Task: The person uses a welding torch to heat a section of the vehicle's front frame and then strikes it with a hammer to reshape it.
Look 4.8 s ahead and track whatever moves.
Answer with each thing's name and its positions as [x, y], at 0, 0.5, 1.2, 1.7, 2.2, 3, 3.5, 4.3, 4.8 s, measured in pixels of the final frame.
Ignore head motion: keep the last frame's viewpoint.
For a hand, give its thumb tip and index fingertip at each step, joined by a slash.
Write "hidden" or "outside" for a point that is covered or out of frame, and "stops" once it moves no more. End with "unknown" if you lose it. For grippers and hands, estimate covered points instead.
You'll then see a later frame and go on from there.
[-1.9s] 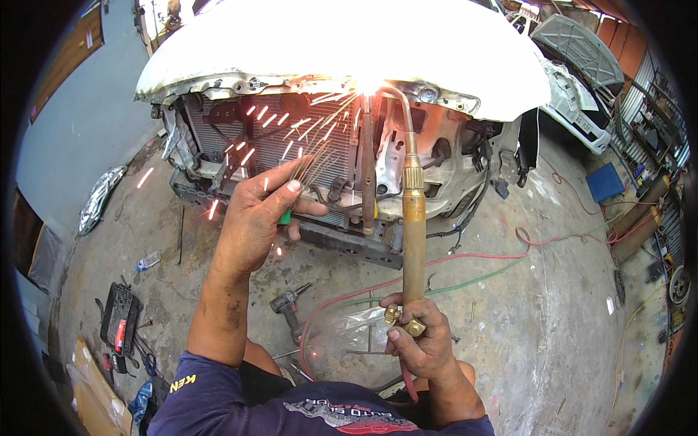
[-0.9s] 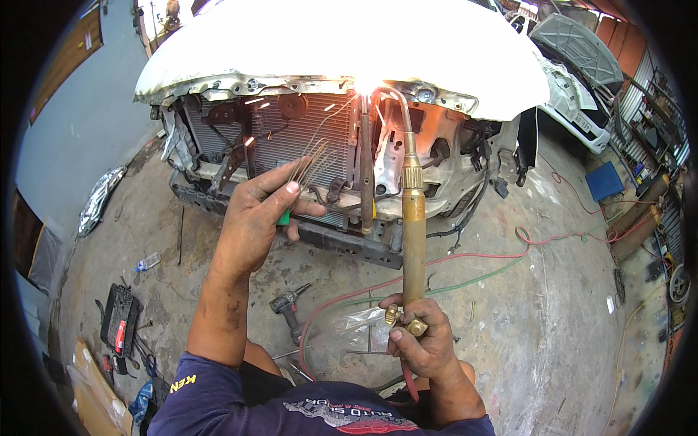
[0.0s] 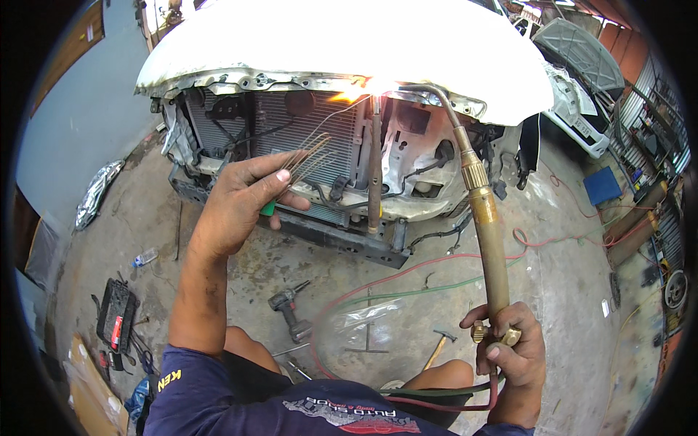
brass welding torch: [486, 221] [477, 212] [472, 209] stops
bent filler wire bundle: [306, 156] [296, 143] [298, 142] [301, 140] [302, 140] [304, 138] [306, 137] [307, 133] [309, 131]
green lighter: [267, 207] [252, 185] [255, 185] [258, 183] [257, 182] [260, 181] [263, 180] [263, 177] [266, 175]
left hand: [286, 172]/[298, 156] [274, 151]/[287, 141] [278, 150]/[291, 140] [281, 149]/[293, 139] [281, 149]/[294, 140] [282, 147]/[296, 138] [286, 146]/[298, 138] [287, 143]/[299, 134] [290, 141]/[302, 133]
right hand: [487, 348]/[498, 330] [489, 333]/[495, 313] [485, 329]/[493, 310] [486, 328]/[493, 311] [485, 328]/[491, 310] stops

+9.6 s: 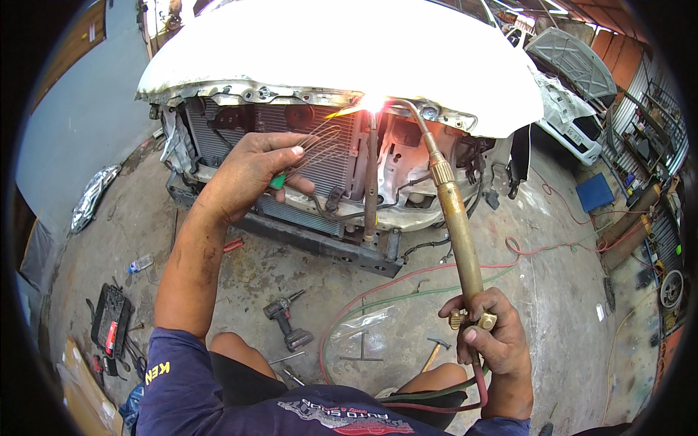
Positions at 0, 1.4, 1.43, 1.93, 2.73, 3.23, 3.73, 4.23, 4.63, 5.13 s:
brass welding torch: [456, 217] [453, 215] [454, 216] [450, 225] [439, 228] [434, 226] [436, 227] [432, 224] stops
bent filler wire bundle: [317, 142] [321, 141] [321, 141] [316, 142] [418, 230] [418, 241] [417, 242] [412, 238] stops
green lighter: [278, 181] [281, 181] [280, 181] [278, 180] [404, 246] stops
left hand: [299, 150]/[311, 143] [302, 150]/[314, 143] [301, 150]/[313, 142] [299, 148]/[312, 141] [435, 244]/[433, 208] [444, 256]/[438, 218] [449, 252]/[444, 217] [444, 246]/[441, 218] stops
right hand: [466, 332]/[472, 313] [462, 331]/[469, 314] [460, 332]/[468, 314] [454, 329]/[455, 315] [426, 357]/[438, 340] [419, 356]/[430, 340] [420, 352]/[431, 334] stops

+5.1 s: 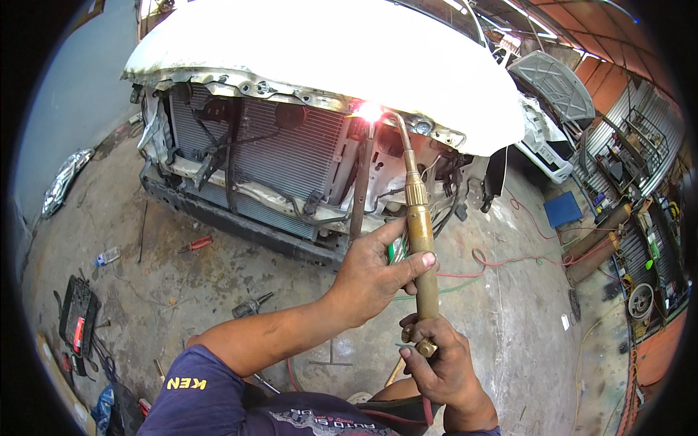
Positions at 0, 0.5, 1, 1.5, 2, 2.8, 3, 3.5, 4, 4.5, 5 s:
brass welding torch: [420, 232] [420, 232] [422, 230] [420, 230] [419, 230] [418, 231] [423, 231] [422, 233] [425, 234] [368, 250] [211, 253]
bent filler wire bundle: [401, 245] [400, 244] [402, 240] [401, 240] [400, 241] [400, 241] [403, 242] [403, 243] [405, 244] [313, 230] [221, 214]
green lighter: [392, 253] [391, 253] [392, 249] [392, 248] [391, 250] [390, 249] [393, 249] [393, 251] [396, 252] [355, 287] [222, 265]
left hand: [433, 256]/[429, 232] [432, 255]/[426, 227] [434, 251]/[429, 224] [433, 252]/[428, 223] [433, 252]/[428, 221] [431, 253]/[424, 222] [435, 253]/[429, 224] [434, 254]/[428, 222] [436, 256]/[432, 225] [391, 283]/[380, 237] [198, 253]/[208, 218]
right hand: [403, 352]/[413, 335] [404, 349]/[413, 337] [404, 347]/[413, 332] [401, 349]/[412, 332] [403, 346]/[413, 333] [405, 346]/[414, 336] [406, 345]/[415, 335] [406, 346]/[415, 336] [405, 349]/[415, 334] [380, 380]/[387, 363] [326, 372]/[297, 320]

